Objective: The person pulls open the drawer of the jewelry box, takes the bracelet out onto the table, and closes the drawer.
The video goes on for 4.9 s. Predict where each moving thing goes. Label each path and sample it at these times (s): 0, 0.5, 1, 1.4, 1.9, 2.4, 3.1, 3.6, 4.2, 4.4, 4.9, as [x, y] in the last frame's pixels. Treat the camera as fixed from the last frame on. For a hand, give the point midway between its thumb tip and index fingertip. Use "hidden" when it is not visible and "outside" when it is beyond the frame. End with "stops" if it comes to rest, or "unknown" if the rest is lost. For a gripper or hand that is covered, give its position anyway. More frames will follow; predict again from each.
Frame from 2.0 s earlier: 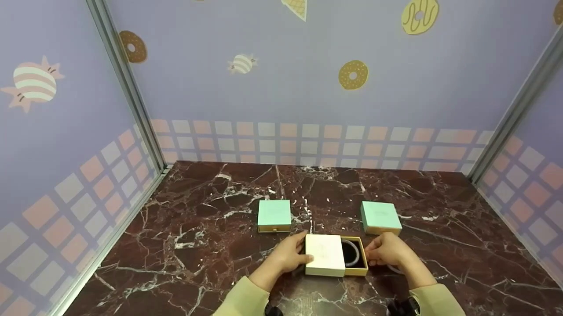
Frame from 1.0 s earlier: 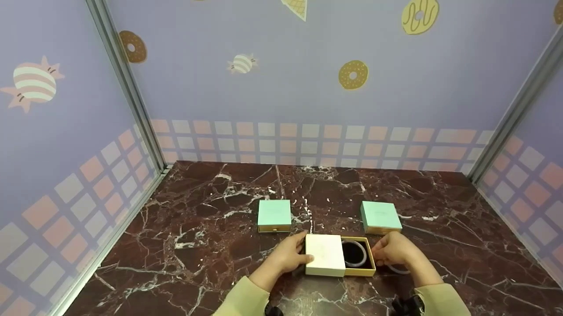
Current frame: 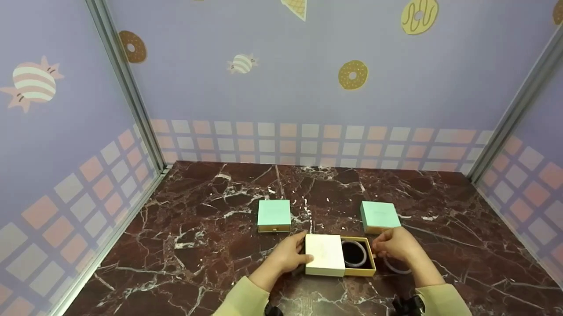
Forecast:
right hand: [371, 244] [363, 231] [353, 235] [352, 239] [351, 245] [353, 243] [353, 238] stops

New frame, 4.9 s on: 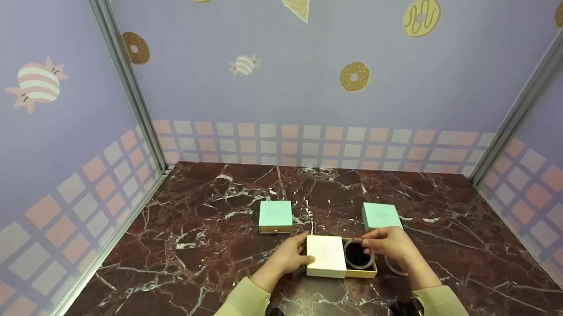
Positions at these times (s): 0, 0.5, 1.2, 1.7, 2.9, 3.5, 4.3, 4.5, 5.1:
translucent bangle bracelet: [358, 254] [361, 251] [366, 249] [375, 250] [406, 255] [424, 258] [432, 261] stops
right hand: [358, 238] [362, 235] [367, 234] [375, 236] [406, 243] [422, 247] [433, 249] stops

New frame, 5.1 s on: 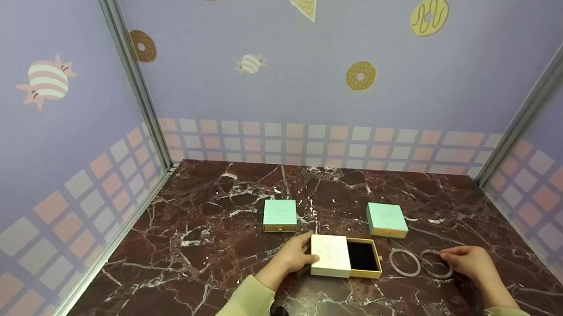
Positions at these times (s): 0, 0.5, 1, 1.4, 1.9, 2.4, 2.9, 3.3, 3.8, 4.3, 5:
right hand: [435, 251] [436, 252] [435, 252] [436, 252] [432, 245] [415, 244] [397, 246] [384, 246] [374, 248] stops

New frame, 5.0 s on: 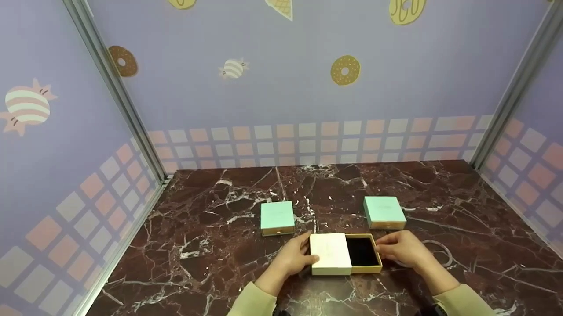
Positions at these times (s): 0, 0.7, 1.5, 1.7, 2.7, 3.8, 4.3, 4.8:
right hand: [371, 244] [370, 244] [369, 244] [368, 244] [364, 245] [359, 244] [356, 244] [353, 244]

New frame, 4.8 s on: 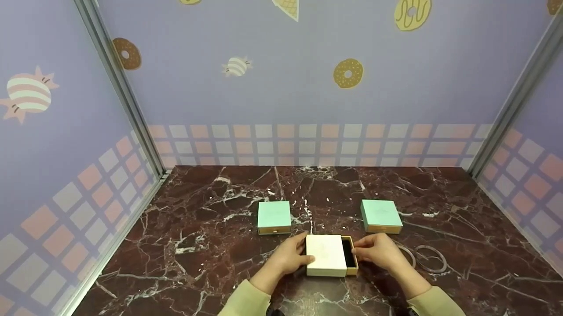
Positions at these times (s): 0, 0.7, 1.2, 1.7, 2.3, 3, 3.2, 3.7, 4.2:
left hand: [307, 241] [307, 241] [307, 241] [307, 241] [307, 241] [307, 241] [307, 241] [310, 243] [315, 249]
right hand: [349, 246] [346, 247] [344, 247] [342, 247] [339, 247] [339, 247] [339, 246] [338, 240] [337, 239]

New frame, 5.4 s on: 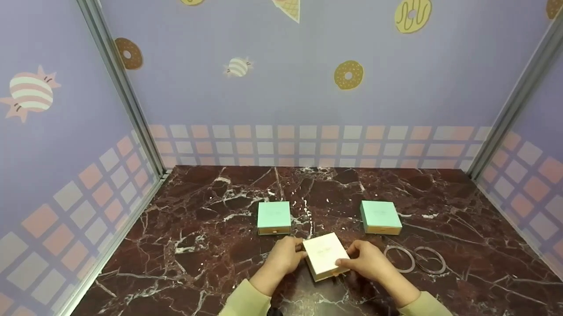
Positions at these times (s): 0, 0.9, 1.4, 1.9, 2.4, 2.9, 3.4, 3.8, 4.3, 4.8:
cream jewelry box with drawer: [326, 256] [326, 258] [326, 258] [325, 256] [323, 242] [317, 226] [313, 218] [312, 217] [314, 217] [307, 216]
left hand: [302, 242] [310, 246] [313, 249] [307, 243] [306, 230] [301, 215] [297, 210] [296, 212] [299, 209] [324, 197]
right hand: [339, 257] [338, 257] [338, 250] [337, 247] [334, 233] [329, 218] [323, 210] [323, 209] [325, 207] [344, 197]

